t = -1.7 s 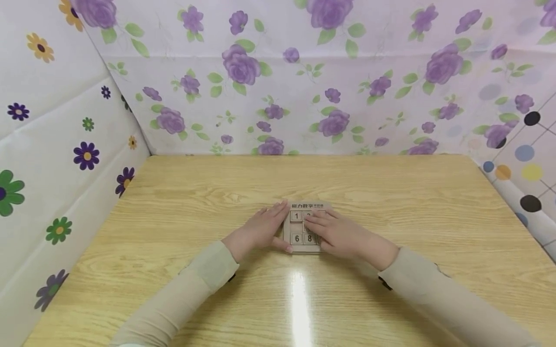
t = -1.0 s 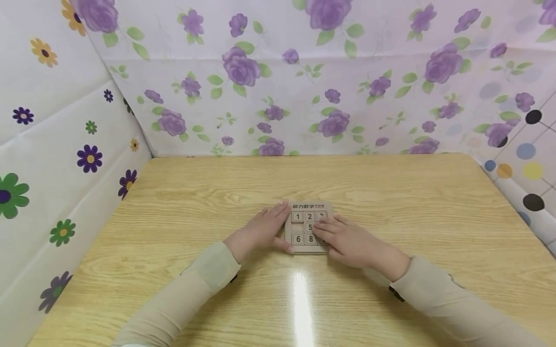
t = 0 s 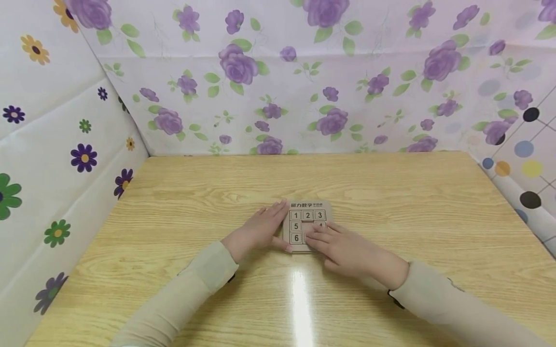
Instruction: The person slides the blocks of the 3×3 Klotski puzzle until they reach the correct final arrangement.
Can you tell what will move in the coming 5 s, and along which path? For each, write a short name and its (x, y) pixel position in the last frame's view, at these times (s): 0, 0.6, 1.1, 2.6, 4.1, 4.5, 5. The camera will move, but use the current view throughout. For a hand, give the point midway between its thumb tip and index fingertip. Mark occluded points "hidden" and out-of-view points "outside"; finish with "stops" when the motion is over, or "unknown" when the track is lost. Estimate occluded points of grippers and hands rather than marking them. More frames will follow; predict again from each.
wooden number 2 tile: (308, 215) (308, 215) (308, 215) (301, 215) (296, 215) stops
wooden number 4 tile: (321, 226) hidden hidden hidden (320, 227) (308, 226) (308, 227)
wooden number 5 tile: (296, 227) (296, 227) (304, 227) hidden (307, 215) stops
right hand: (310, 244) (305, 241) (306, 237) (301, 225) (322, 231) (311, 233) (315, 222)

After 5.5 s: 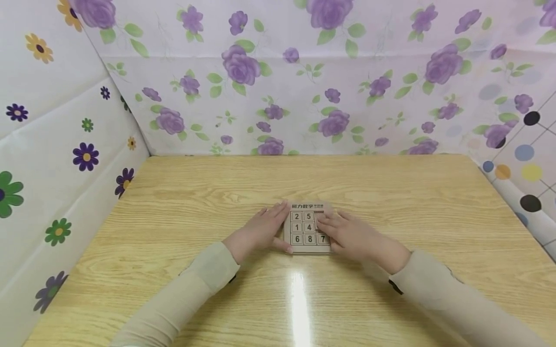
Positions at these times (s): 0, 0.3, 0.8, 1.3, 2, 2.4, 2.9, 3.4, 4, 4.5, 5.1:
wooden number 1 tile: (297, 227) (297, 227) (297, 227) (297, 227) (297, 227) (296, 226) (296, 217) stops
wooden number 2 tile: (297, 216) (297, 216) (297, 216) (297, 216) (308, 216) stops
wooden number 4 tile: (309, 227) (309, 227) (309, 227) (309, 227) (309, 227) (308, 227) (305, 227) (303, 227) (297, 227) stops
wooden number 5 tile: (308, 216) (308, 216) (318, 216) hidden hidden (321, 216) stops
right hand: (319, 229) (316, 229) (316, 224) (307, 223) (310, 225) (300, 236) (301, 227) (307, 234) (311, 224) (308, 226) (322, 229)

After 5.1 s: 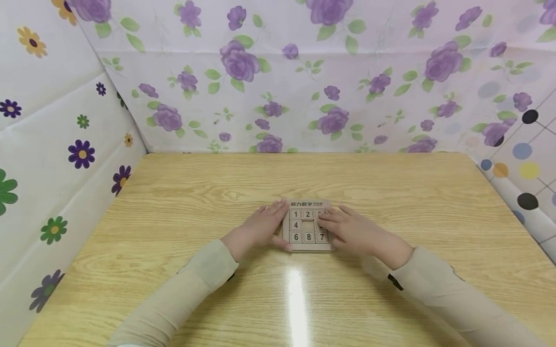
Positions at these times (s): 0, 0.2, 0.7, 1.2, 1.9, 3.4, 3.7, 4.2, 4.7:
wooden number 1 tile: (296, 214) (296, 214) (296, 214) (296, 214) (296, 214) (295, 221) stops
wooden number 2 tile: (308, 214) (308, 214) (308, 214) (308, 214) (308, 214) (308, 214) (308, 214) (298, 215) (296, 214)
wooden number 4 tile: (296, 226) (296, 226) (296, 226) (296, 226) (296, 226) hidden hidden hidden (307, 224)
right hand: (321, 227) (321, 228) (314, 233) (310, 233) (318, 233) (297, 232) (300, 234) (299, 225) (306, 232)

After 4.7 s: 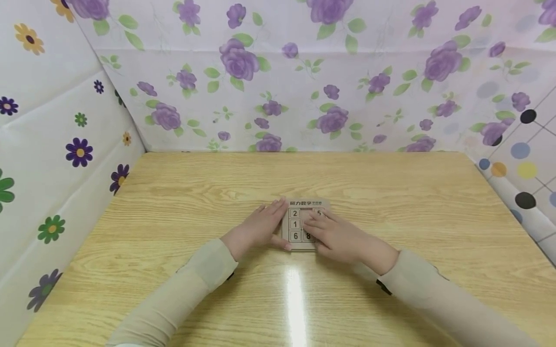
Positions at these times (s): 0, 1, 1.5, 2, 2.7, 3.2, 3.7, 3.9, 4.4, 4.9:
wooden number 3 tile: hidden (315, 224) (307, 225) (307, 225) (307, 225) (307, 225) (307, 215) stops
wooden number 4 tile: (307, 223) (307, 214) (307, 214) (307, 214) (312, 213) (319, 213) stops
wooden number 5 tile: (319, 213) (319, 213) (318, 215) (320, 225) hidden hidden hidden hidden (316, 224) (307, 225)
right hand: (305, 231) (314, 232) (315, 224) (319, 234) (311, 222) (314, 228) (308, 224) (310, 223) (318, 230) (314, 224)

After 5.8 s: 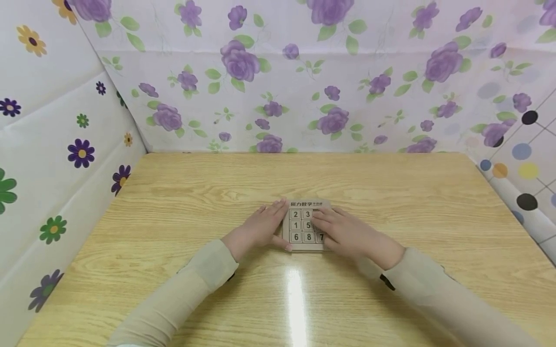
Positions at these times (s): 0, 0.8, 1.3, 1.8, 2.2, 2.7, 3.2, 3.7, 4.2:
wooden number 1 tile: (296, 226) (296, 226) (296, 226) (296, 225) (295, 215) stops
wooden number 2 tile: (295, 214) (295, 214) (301, 214) (308, 214) stops
wooden number 3 tile: (308, 214) (317, 214) hidden hidden hidden (320, 214) stops
wooden number 4 tile: hidden (320, 226) hidden hidden hidden hidden hidden (319, 226) (308, 226)
wooden number 5 tile: (308, 226) (308, 226) (308, 226) (308, 225) (308, 225) (308, 225) (296, 225) stops
right hand: (313, 226) (311, 222) (301, 223) (302, 231) (298, 224) (305, 232) (298, 236) (315, 234) (306, 235)

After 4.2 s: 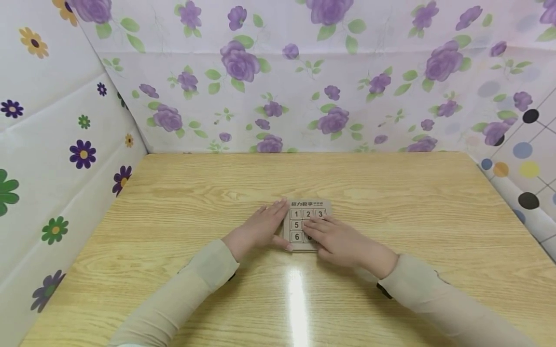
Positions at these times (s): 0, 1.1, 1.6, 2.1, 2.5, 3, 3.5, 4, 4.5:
wooden number 4 tile: (308, 226) (308, 225) (308, 225) (308, 225) (308, 225) (308, 225) (308, 225) (308, 225) (296, 225)
wooden number 5 tile: (296, 226) (296, 226) (296, 226) (296, 226) (296, 226) (296, 226) (296, 234) stops
wooden number 6 tile: (297, 237) (297, 237) (297, 237) (297, 237) (302, 236) (304, 237) (306, 237) (309, 238) hidden
right hand: (307, 235) (319, 232) (315, 244) (313, 244) (306, 244) (306, 239) (299, 243) (307, 237) (298, 235)

